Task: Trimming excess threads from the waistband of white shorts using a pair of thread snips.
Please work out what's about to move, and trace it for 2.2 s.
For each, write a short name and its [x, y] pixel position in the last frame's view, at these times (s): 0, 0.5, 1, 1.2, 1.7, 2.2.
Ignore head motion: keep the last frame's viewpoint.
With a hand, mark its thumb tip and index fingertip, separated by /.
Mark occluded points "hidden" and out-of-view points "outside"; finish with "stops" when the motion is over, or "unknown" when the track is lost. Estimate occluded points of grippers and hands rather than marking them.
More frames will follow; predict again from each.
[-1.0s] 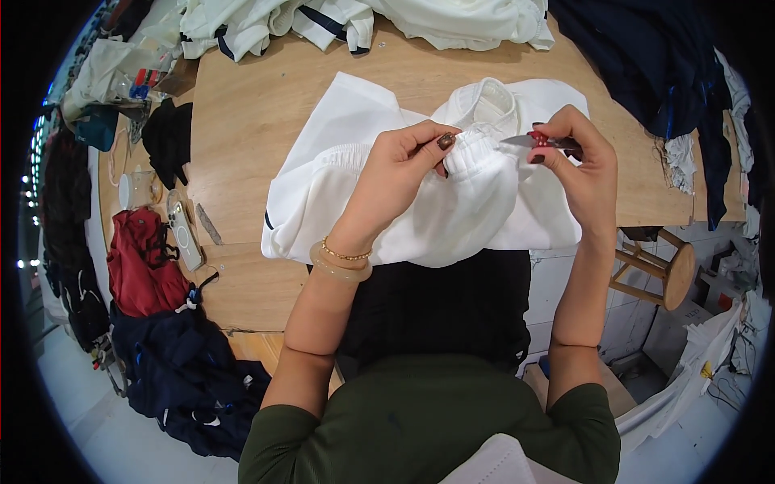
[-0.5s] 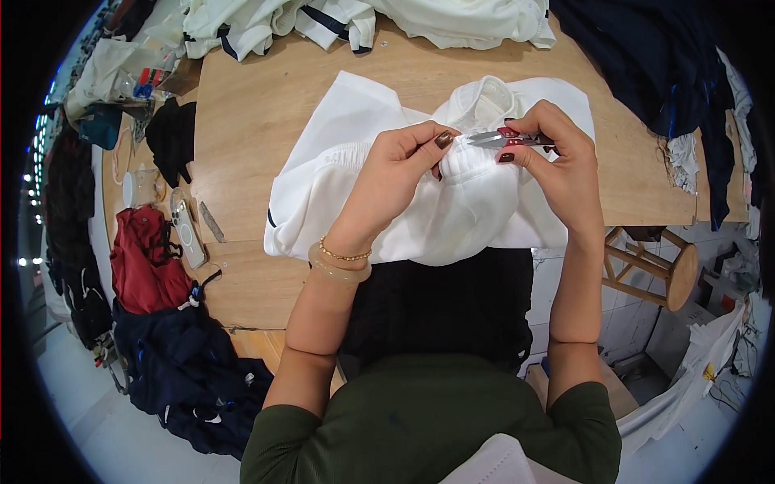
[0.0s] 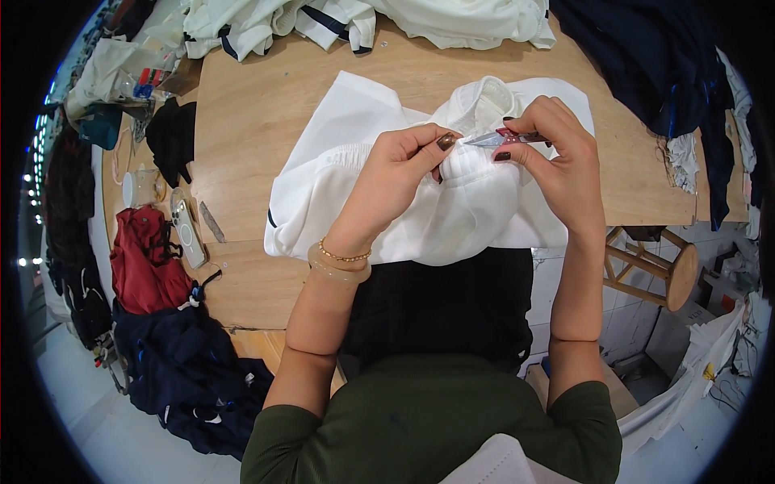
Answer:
red-handled thread snips: [505, 138] [504, 140] [499, 140] [554, 102] [533, 91] [514, 146]
left hand: [451, 144]/[464, 144] [453, 144]/[464, 147] [450, 144]/[464, 146] [453, 144]/[466, 148] [458, 169]/[463, 162] [451, 167]/[464, 158]
right hand: [502, 152]/[520, 135] [501, 155]/[519, 135] [500, 151]/[517, 134] [514, 116]/[528, 92] [525, 98]/[524, 95] [507, 163]/[519, 141]

